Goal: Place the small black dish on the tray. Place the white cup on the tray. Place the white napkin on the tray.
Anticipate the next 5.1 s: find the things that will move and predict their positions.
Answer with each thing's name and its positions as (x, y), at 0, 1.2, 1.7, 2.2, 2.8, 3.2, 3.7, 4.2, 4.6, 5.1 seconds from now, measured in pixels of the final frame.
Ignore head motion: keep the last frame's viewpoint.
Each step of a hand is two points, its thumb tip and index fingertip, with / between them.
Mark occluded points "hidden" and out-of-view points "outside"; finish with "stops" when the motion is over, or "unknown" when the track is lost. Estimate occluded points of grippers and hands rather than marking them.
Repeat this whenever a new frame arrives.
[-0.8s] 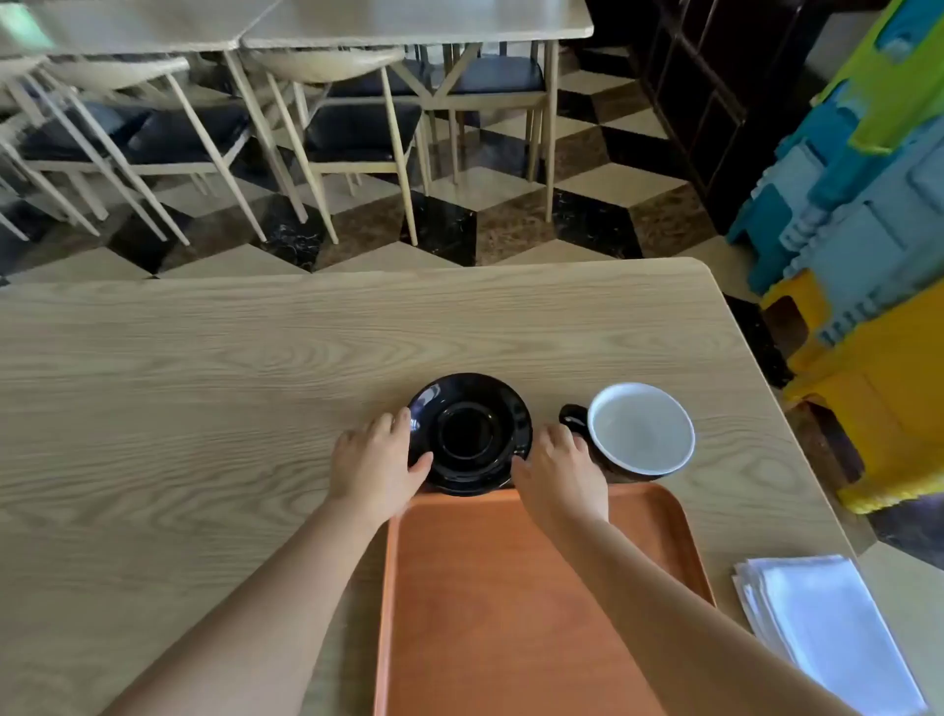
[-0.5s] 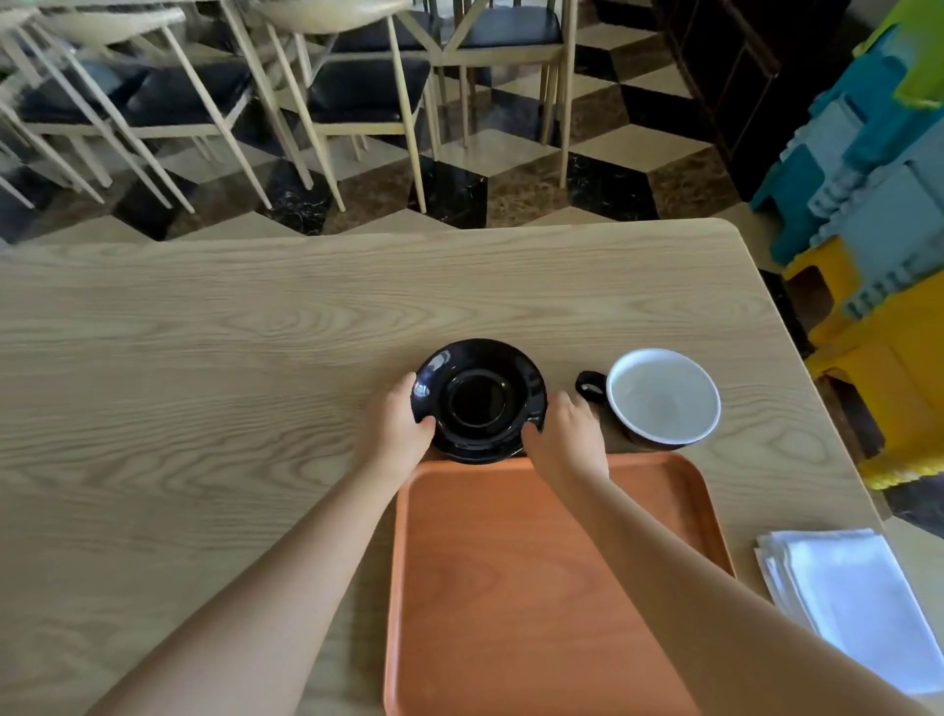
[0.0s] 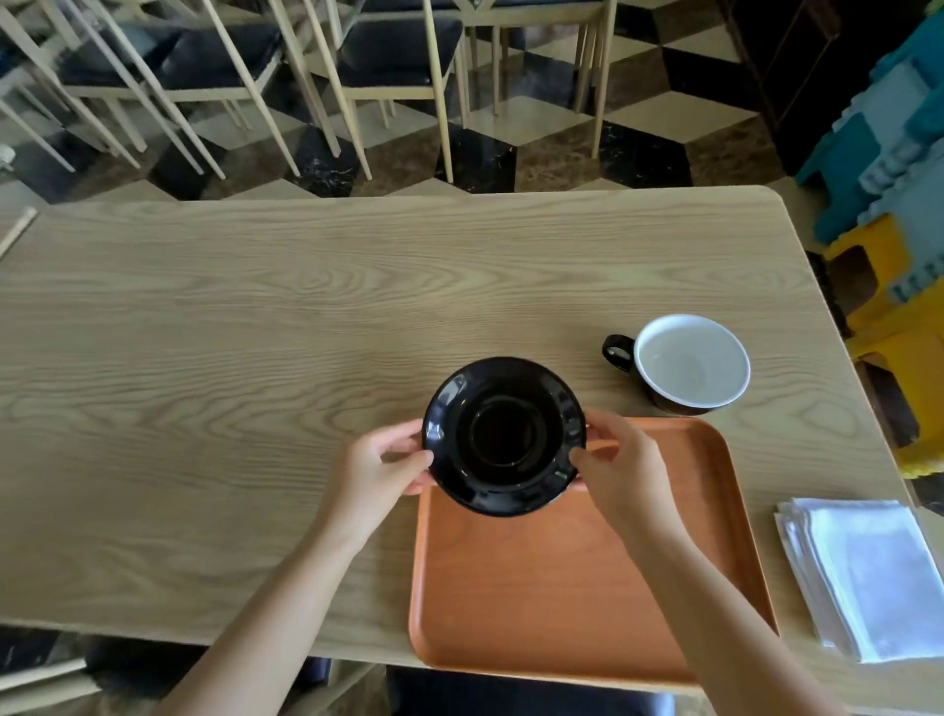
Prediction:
small black saucer: (504, 435) (493, 494) (506, 496) stops
black cup with white interior: (690, 365) (690, 365) (690, 365) (682, 364) (689, 438) (689, 467) (685, 446) stops
folded white napkin: (866, 579) (866, 579) (866, 579) (866, 579) (866, 579) (866, 579) (866, 579) (866, 579) (857, 569) (914, 606)
left hand: (424, 456)/(423, 417) (416, 505)/(409, 482) (606, 399)/(602, 338) (630, 403)/(636, 357) (648, 483)/(634, 429) (654, 513)/(637, 463) (654, 488)/(629, 447) (798, 616)/(792, 536) (825, 689)/(815, 623) (846, 609)/(825, 549)
right hand: (573, 453)/(562, 420) (574, 513)/(561, 481) (704, 421)/(726, 351) (698, 414)/(713, 356) (717, 508)/(725, 431) (716, 534)/(721, 458) (721, 534)/(727, 451) (836, 556)/(834, 515) (886, 614)/(900, 565) outside

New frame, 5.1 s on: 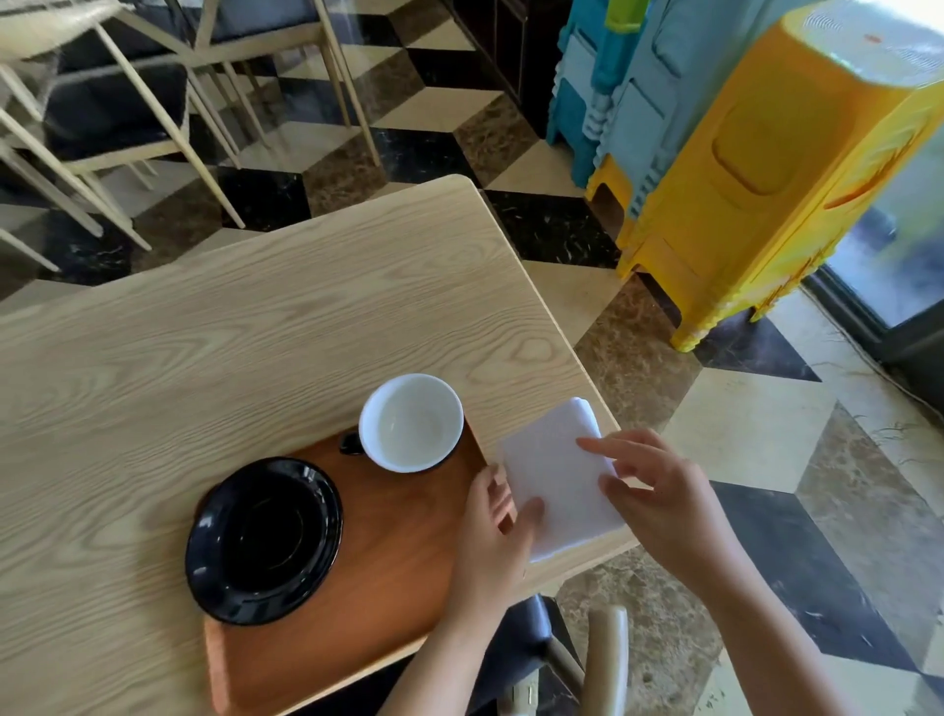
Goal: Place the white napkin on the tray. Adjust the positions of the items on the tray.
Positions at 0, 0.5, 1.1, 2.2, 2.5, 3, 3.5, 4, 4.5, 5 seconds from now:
small black saucer: (264, 540) (264, 540) (264, 540) (266, 539) (267, 550) (275, 577) (262, 579) stops
black cup with white interior: (410, 424) (410, 424) (410, 424) (410, 424) (410, 424) (410, 424) (410, 424) (410, 424) (409, 433) (406, 445)
folded white napkin: (562, 480) (473, 542) (447, 546) stops
left hand: (537, 501)/(516, 462) (453, 604)/(431, 531) (434, 616)/(426, 557) (258, 666)/(254, 604) (268, 680)/(259, 615) outside/(267, 652) (276, 688)/(265, 609) (389, 442)/(349, 378) (366, 449)/(357, 421) (362, 467)/(347, 438)
right hand: (604, 478)/(573, 443) (529, 551)/(503, 502) (506, 577)/(485, 527) (338, 616)/(322, 566) (329, 617)/(325, 571) (331, 657)/(331, 606) (331, 621)/(330, 571) (440, 428)/(449, 364) (454, 426)/(435, 384) (450, 435)/(426, 395)

